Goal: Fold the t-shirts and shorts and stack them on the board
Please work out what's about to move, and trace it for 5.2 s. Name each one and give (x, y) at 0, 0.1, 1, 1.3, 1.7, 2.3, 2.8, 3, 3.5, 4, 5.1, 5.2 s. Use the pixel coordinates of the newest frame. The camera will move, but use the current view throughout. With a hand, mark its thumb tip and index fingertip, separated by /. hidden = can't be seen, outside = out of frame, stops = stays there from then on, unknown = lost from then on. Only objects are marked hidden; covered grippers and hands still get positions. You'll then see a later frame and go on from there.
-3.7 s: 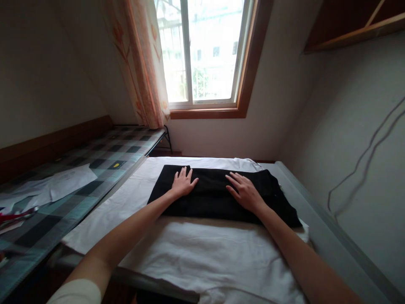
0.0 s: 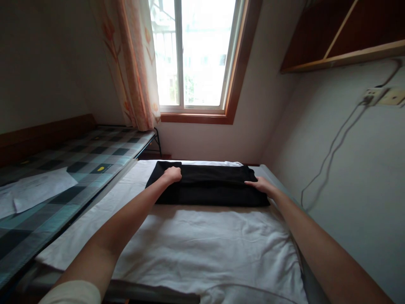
black t-shirt: (208, 185) (208, 185) (208, 185) (209, 185) (195, 181) (193, 182) (192, 183) (193, 182) (202, 185) stops
left hand: (181, 178)/(181, 176) (181, 177)/(179, 177) (194, 173)/(191, 169) (197, 181)/(198, 173) (212, 187)/(214, 176) (220, 181)/(222, 177) (213, 163)/(210, 164) (229, 159)/(228, 157) (246, 192)/(245, 180) (246, 193)/(244, 183) (244, 185)/(243, 176) (241, 178)/(244, 172)

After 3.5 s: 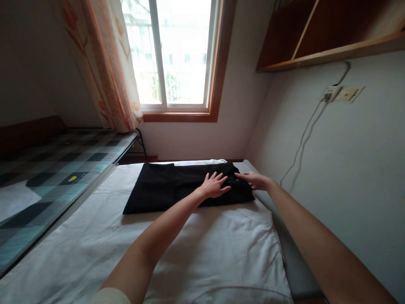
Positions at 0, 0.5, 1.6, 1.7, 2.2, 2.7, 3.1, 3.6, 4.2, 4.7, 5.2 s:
black t-shirt: (189, 186) (188, 186) (187, 187) (186, 187) (183, 188) (184, 188) (174, 188) (175, 187) (175, 188) (169, 183) (168, 184)
left hand: (231, 188)/(229, 177) (231, 190)/(229, 180) (229, 182)/(228, 173) (226, 175)/(229, 169) (227, 169)/(235, 166) (228, 162)/(232, 165) (190, 154)/(193, 155) (177, 166)/(182, 168) (189, 163)/(190, 163) (196, 171)/(198, 168) (193, 186)/(195, 177)

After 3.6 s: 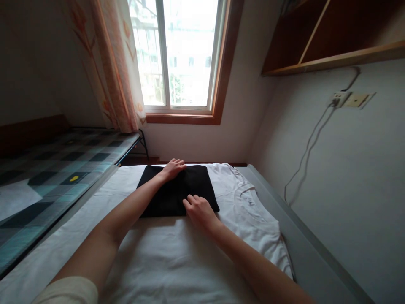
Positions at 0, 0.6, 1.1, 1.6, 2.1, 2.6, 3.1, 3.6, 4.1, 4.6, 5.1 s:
black t-shirt: (177, 191) (178, 192) (172, 187) (170, 187) (176, 189) (178, 189) (180, 188) (182, 189) (219, 189) (193, 187) (187, 189)
left hand: (180, 169)/(185, 171) (193, 167)/(193, 166) (200, 175)/(201, 171) (197, 190)/(199, 180) (181, 195)/(177, 180) (180, 194)/(178, 181) (189, 205)/(190, 188) (187, 200)/(189, 188) (188, 204)/(192, 193) (172, 173)/(182, 173) (178, 181)/(174, 173)
right hand: (190, 207)/(187, 208) (195, 216)/(192, 194) (196, 211)/(193, 199) (199, 195)/(197, 187) (181, 183)/(181, 175) (186, 182)/(185, 178) (206, 175)/(207, 180) (198, 178)/(197, 176) (235, 180)/(235, 179) (203, 158)/(202, 154) (199, 180)/(199, 174)

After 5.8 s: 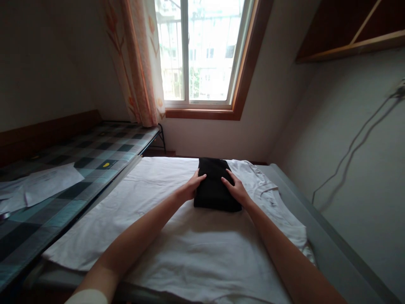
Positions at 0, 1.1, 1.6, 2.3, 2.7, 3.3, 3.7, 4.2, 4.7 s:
left hand: (210, 175)/(207, 167) (210, 182)/(210, 170) (207, 178)/(208, 170) (209, 190)/(217, 179) (209, 188)/(217, 179) (209, 185)/(215, 177) (206, 180)/(207, 170) (200, 176)/(201, 174) (200, 176)/(201, 174)
right hand: (223, 178)/(225, 169) (210, 172)/(210, 165) (226, 170)/(223, 166) (217, 162)/(218, 161) (219, 165)/(220, 161) (221, 188)/(219, 177) (230, 183)/(228, 176) stops

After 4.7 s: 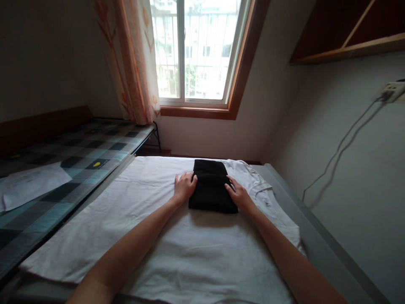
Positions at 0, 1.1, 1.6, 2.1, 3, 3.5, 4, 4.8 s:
black t-shirt: (212, 186) (212, 186) (212, 186) (211, 185) (192, 184) (191, 183) (211, 181) (216, 179)
white t-shirt: (182, 228) (182, 228) (188, 230) (180, 229) (169, 227) stops
left hand: (196, 176)/(196, 174) (142, 170)/(133, 170) (142, 171)/(138, 172) unknown
right hand: (226, 185)/(225, 176) (225, 184)/(224, 176) (225, 184)/(224, 175) (225, 184)/(224, 175) (204, 186)/(210, 196) (200, 191)/(206, 187) (231, 174)/(231, 174) (235, 175)/(233, 174)

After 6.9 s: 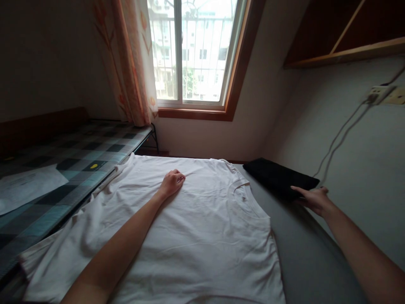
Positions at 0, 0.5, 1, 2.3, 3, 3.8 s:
white t-shirt: (170, 226) (170, 226) (170, 226) (176, 224) (185, 216) (186, 217)
left hand: (184, 179)/(186, 179) (183, 179)/(185, 180) (183, 180)/(186, 180) (189, 185)/(183, 174) (200, 180)/(190, 168) (187, 171)/(186, 169)

